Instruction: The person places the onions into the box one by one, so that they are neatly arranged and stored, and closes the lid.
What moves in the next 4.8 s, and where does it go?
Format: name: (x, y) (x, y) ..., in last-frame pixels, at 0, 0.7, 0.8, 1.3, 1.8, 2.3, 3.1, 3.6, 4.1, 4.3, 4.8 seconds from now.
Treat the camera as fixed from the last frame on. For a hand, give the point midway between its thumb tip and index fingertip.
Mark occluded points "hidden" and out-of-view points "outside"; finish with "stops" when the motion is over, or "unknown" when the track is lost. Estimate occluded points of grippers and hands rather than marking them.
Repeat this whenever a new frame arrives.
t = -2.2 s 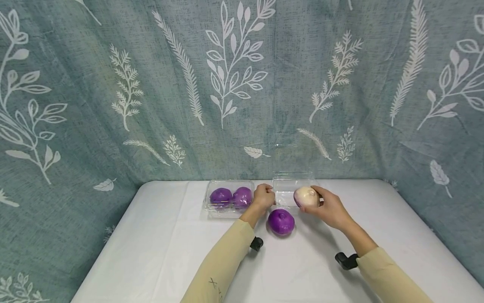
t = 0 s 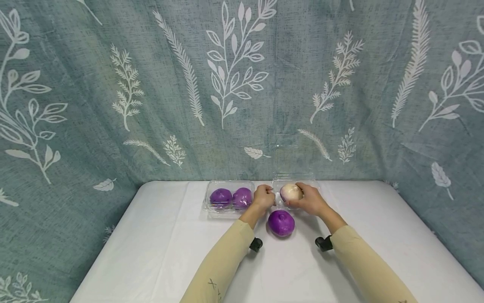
right hand: (294, 191) (290, 193) (290, 193) (289, 193) (294, 190) (301, 193) (305, 203) (299, 213) (292, 221) (288, 221) (283, 220)

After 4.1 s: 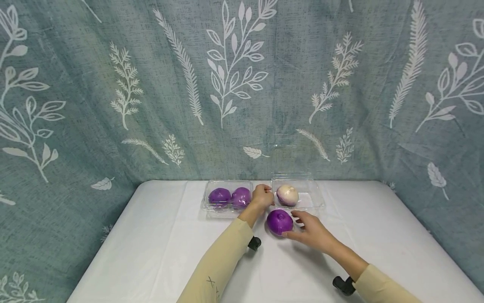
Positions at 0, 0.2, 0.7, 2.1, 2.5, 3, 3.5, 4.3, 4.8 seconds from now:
purple onion: (280, 222) (280, 222) (279, 222) (305, 205) (307, 199) (309, 194) (310, 191) (305, 195) (307, 196)
right hand: (291, 220) (286, 220) (282, 220) (309, 202) (311, 197) (313, 191) (314, 188) (309, 193) (310, 184)

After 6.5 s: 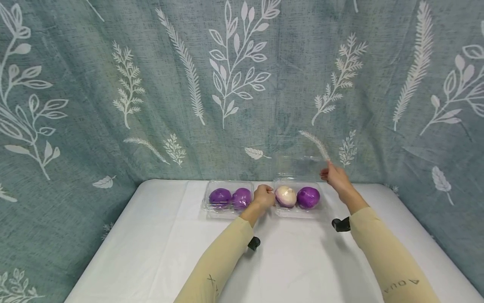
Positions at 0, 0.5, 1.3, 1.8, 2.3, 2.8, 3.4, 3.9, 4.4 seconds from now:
left hand: (277, 191) (277, 191) (277, 192) (279, 199) (282, 199) (281, 201) stops
right hand: (328, 166) (328, 171) (330, 183) (329, 187) (328, 193) (329, 196) (328, 203) stops

